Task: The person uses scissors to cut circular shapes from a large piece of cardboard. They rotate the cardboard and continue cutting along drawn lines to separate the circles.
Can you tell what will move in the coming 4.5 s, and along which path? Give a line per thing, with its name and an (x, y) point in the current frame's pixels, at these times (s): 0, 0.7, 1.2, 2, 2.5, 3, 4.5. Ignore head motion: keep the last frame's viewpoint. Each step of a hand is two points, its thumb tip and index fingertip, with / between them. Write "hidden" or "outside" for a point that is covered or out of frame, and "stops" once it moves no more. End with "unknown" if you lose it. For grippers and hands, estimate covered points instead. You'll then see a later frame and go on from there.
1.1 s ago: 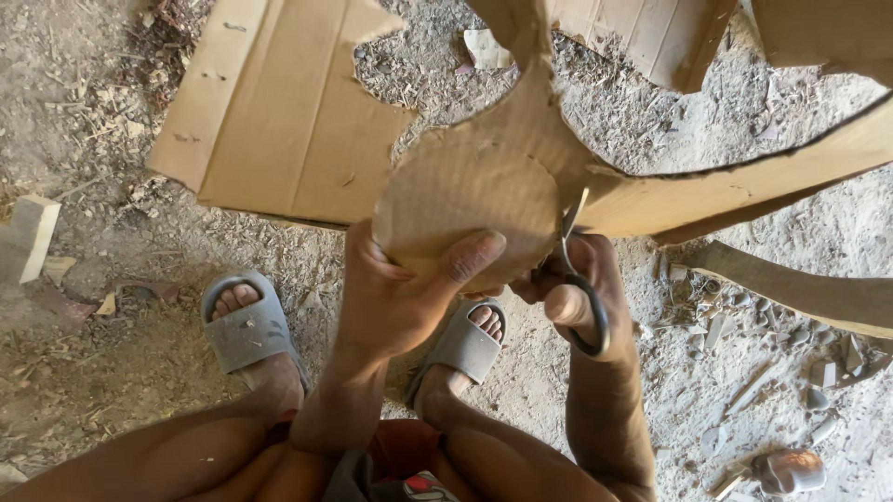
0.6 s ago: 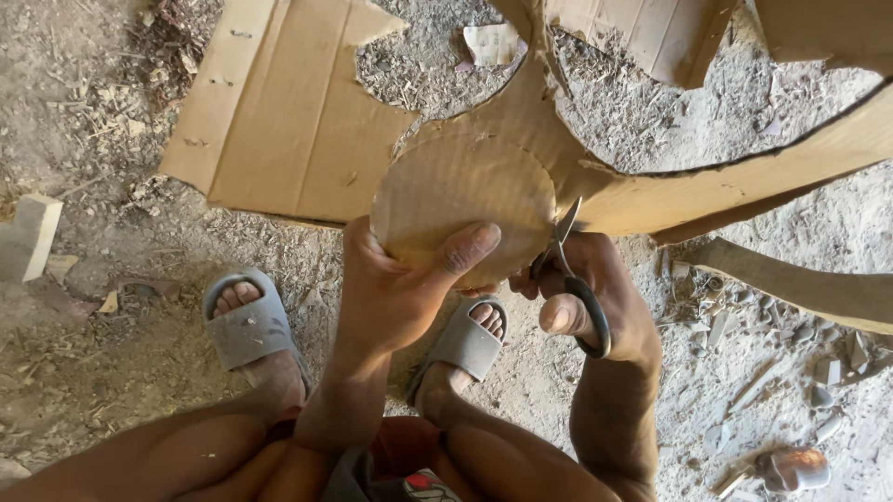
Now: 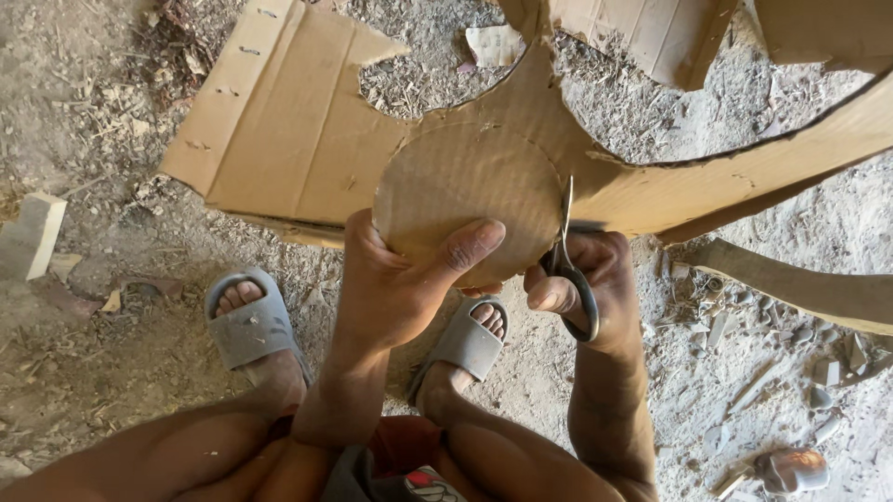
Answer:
large brown cardboard sheet with circular cutouts: (486, 176) (481, 188) (467, 151) (473, 176) (474, 181) (475, 180) (492, 205)
black-handled scissors: (565, 262) (569, 267) (539, 254) (555, 276) (553, 273) (549, 263) (568, 271)
left hand: (486, 232)/(484, 212) (491, 252)/(490, 229) (452, 206)/(451, 201) (477, 228)/(465, 188) (482, 228)/(477, 204) (479, 233)/(476, 214) (491, 259)/(483, 233)
right hand: (536, 301)/(539, 290) (541, 308)/(534, 267) (493, 285)/(505, 280) (520, 307)/(514, 247) (519, 299)/(520, 243) (510, 291)/(517, 247) (536, 305)/(529, 257)

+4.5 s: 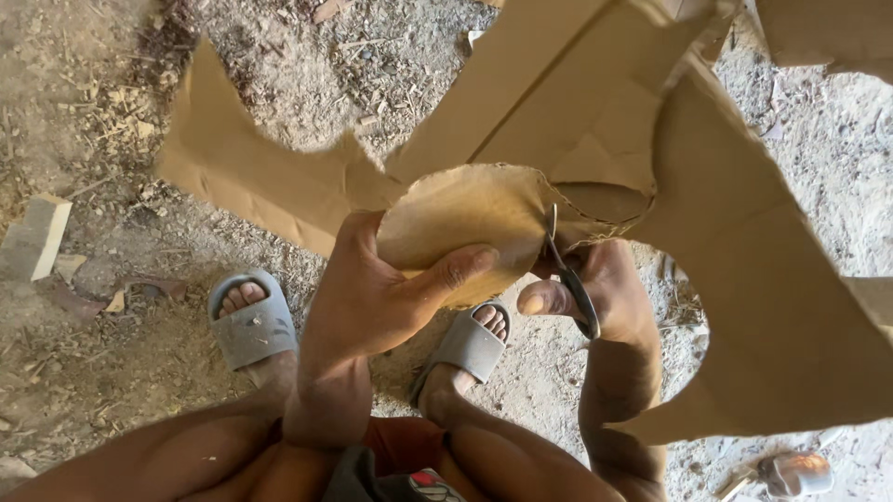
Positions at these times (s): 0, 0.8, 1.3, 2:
large brown cardboard sheet with circular cutouts: (486, 206) (448, 179) (443, 146) (461, 151)
black-handled scissors: (564, 271) (521, 253) (506, 263) (552, 256)
left hand: (485, 259)/(478, 234) (446, 227)/(438, 205) (438, 190)/(440, 186) (450, 192)/(442, 153)
right hand: (532, 305)/(526, 258) (482, 282)/(494, 266) (494, 293)/(470, 280) (585, 301)/(524, 274)

